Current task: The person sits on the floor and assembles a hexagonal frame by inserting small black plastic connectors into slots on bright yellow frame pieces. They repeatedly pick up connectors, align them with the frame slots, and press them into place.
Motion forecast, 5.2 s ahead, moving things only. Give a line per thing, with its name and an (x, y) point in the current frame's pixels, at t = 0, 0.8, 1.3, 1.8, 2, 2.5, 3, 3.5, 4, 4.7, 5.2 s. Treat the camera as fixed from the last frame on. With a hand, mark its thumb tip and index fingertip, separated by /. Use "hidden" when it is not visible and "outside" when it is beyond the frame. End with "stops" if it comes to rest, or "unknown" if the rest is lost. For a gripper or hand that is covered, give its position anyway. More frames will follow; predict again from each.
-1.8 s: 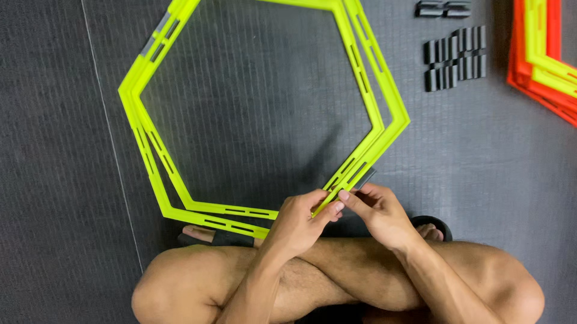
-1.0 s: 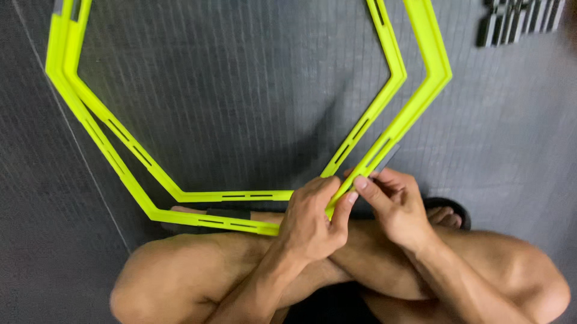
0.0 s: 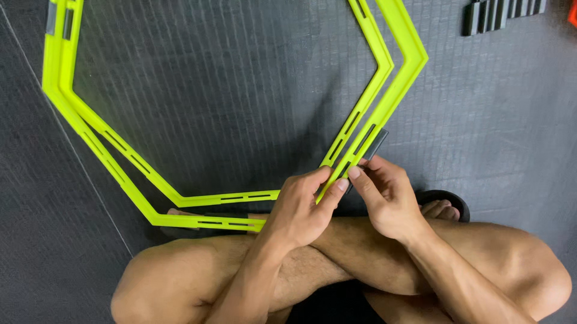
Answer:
black plastic connector: (368, 157) (369, 157) (365, 160) (355, 170) (368, 162) (370, 154) (373, 152) (368, 162) (373, 168) (374, 175) (365, 178)
left hand: (341, 183)/(333, 199) (345, 183)/(342, 196) (337, 193)/(337, 198) (339, 191)/(329, 199) (341, 198)/(330, 205) (344, 167)/(341, 191) (349, 155)/(343, 181) (348, 161)/(347, 187) (353, 168)/(352, 184) (355, 164)/(351, 188) (367, 153)/(363, 167)
right hand: (347, 164)/(332, 165) (351, 166)/(337, 170) (343, 165)/(333, 174) (347, 166)/(335, 174) (350, 167)/(341, 182) (355, 164)/(342, 176) (363, 155)/(346, 171) (395, 124)/(370, 140) (379, 137)/(376, 119) (381, 137)/(370, 141) (368, 140)/(357, 147)

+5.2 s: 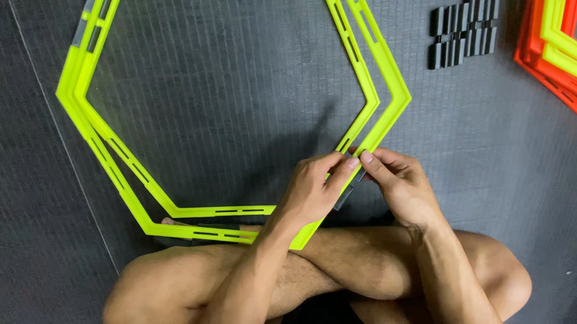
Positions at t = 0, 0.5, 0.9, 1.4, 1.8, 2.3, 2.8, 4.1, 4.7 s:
yellow hexagonal frame (two joined rings): (233, 97) (233, 98) (232, 96) (226, 102) (218, 109) (247, 98) (229, 84) (221, 79) (223, 82)
black plastic connector: (352, 183) (354, 180) (351, 193) (347, 188) (345, 181) (356, 185) (351, 168) (387, 180) (383, 201)
left hand: (354, 160)/(351, 173) (350, 155)/(347, 177) (354, 158)/(346, 183) (347, 158)/(345, 188) (346, 158)/(341, 176) (342, 236)/(329, 218) (331, 207)/(322, 198) (320, 189)/(326, 173) (320, 186)/(327, 176)
right hand: (355, 149)/(345, 156) (368, 148)/(354, 165) (365, 155)/(350, 169) (358, 145)/(362, 175) (360, 144)/(356, 166) (381, 148)/(366, 177) (335, 181)/(341, 188) (368, 188)/(366, 172) (365, 203)/(364, 194)

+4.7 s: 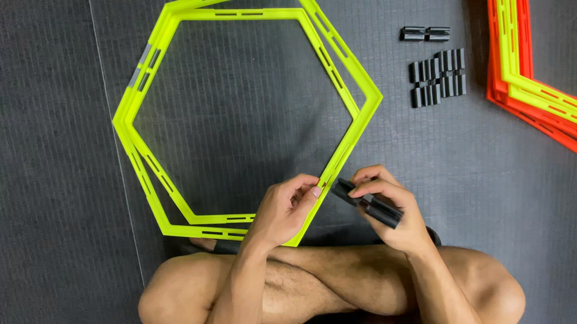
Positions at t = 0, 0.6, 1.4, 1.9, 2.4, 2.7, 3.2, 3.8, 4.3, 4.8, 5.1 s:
yellow hexagonal frame (two joined rings): (247, 114) (245, 113) (249, 113) (282, 111) (276, 112) (262, 114) (253, 115) (250, 117) (245, 121) (241, 122) (239, 122)
black plastic connector: (367, 202) (371, 180) (417, 175) (348, 172) (351, 164) (341, 172) (344, 177) (346, 176) (347, 179) (349, 180) (346, 174)
left hand: (317, 191)/(323, 185) (321, 187)/(325, 182) (323, 186)/(327, 179) (337, 192)/(336, 173) outside/(203, 269) (285, 190)/(280, 165) (320, 210)/(322, 186) (321, 207)/(317, 198) (323, 205)/(317, 196) (327, 192)/(323, 193) (331, 194)/(322, 194)
right hand: (354, 205)/(351, 196) (367, 185)/(362, 166) (414, 185)/(411, 158) (345, 164)/(339, 161) (345, 161)/(343, 166) (339, 175)/(337, 159) (344, 182)/(341, 151) (344, 177)/(342, 151) (344, 181)/(340, 166) (342, 183)/(343, 174) (337, 191)/(335, 182)

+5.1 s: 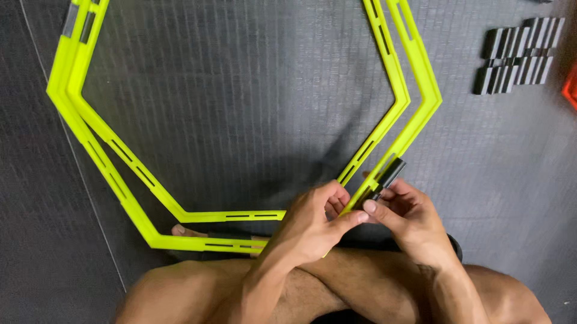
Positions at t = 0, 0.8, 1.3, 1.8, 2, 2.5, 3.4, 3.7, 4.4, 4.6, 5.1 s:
yellow hexagonal frame (two joined rings): (242, 97) (236, 95) (239, 93) (233, 93) (230, 91) (230, 90) (230, 94) (225, 94) (215, 85) (217, 82) (221, 95)
black plastic connector: (380, 184) (385, 187) (382, 186) (386, 182) (389, 180) (384, 171) (385, 178) (380, 177) (429, 168) (457, 171) (449, 195)
black plastic connector: (487, 62) (487, 62) (487, 62) (487, 62) (487, 62) (487, 62) (487, 62) (487, 62) (487, 62) (487, 62) (468, 89)
left hand: (363, 216)/(349, 212) (355, 204)/(351, 204) (356, 203)/(347, 206) (347, 208)/(353, 200) (347, 206)/(350, 199) (350, 207)/(354, 199) (372, 207)/(357, 200) (366, 206)/(354, 197) (369, 198)/(354, 192) (366, 190)/(355, 188) (365, 181)/(361, 185)
right hand: (366, 206)/(363, 191) (378, 202)/(374, 174) (372, 203)/(364, 168) (371, 202)/(373, 180) (378, 201)/(380, 178) (367, 187)/(364, 176) (394, 167)/(387, 156) (384, 165)/(378, 156) (455, 163)/(459, 156) (511, 164)/(530, 137) (480, 108)/(475, 105)

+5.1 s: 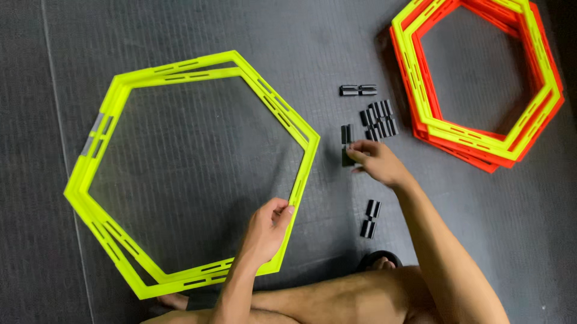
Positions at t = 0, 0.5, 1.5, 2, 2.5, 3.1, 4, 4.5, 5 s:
yellow hexagonal frame (two joined rings): (191, 171) (195, 170) (205, 157) (205, 160) (200, 165) (197, 162) (190, 169) (192, 173) (189, 178)
black plastic connector: (347, 146) (340, 204) (313, 205) (325, 198) (301, 206) (301, 201) (312, 213) (314, 209) (305, 208)
left hand: (291, 208)/(293, 214) (286, 209)/(291, 203) (297, 223)/(295, 216) (292, 220)/(285, 198) (288, 212)/(290, 202) (295, 224)/(289, 206) (282, 216)/(287, 212) (292, 222)/(291, 217) (291, 222)/(289, 218)
right hand: (352, 153)/(351, 153) (345, 212)/(335, 204) (321, 204)/(312, 203) (326, 201)/(326, 185) (304, 225)/(295, 217) (308, 210)/(314, 201) (313, 204)/(313, 193) (308, 199)/(308, 195) (303, 203)/(303, 194)

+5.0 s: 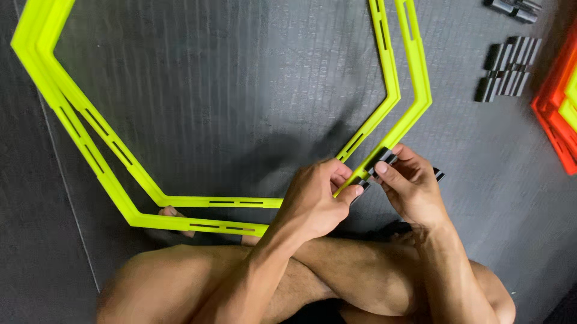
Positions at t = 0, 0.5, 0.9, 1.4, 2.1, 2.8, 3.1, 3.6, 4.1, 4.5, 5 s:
yellow hexagonal frame (two joined rings): (224, 76) (229, 77) (230, 72) (224, 77) (218, 75) (212, 83) (211, 86) (216, 81) (216, 70) (216, 68) (245, 62)
black plastic connector: (372, 169) (373, 171) (383, 179) (380, 179) (378, 179) (375, 172) (370, 169) (369, 166) (363, 170) (364, 166) (446, 142)
left hand: (357, 188)/(352, 179) (363, 184)/(356, 177) (359, 178)/(365, 175) (359, 180)/(363, 177) (356, 179)/(361, 178) (358, 191)/(354, 181) (353, 188)/(348, 179) (363, 184)/(352, 171) (345, 168)/(351, 166) (349, 170)/(349, 165) (361, 186)/(360, 159)
right hand: (375, 164)/(377, 151) (381, 159)/(378, 152) (386, 173)/(390, 154) (389, 174)/(385, 159) (380, 166)/(374, 158) (378, 163)/(376, 156) (370, 160)/(369, 155) (370, 154)/(374, 144) (372, 156)/(366, 137) (371, 153)/(371, 125) (469, 126)/(468, 104)

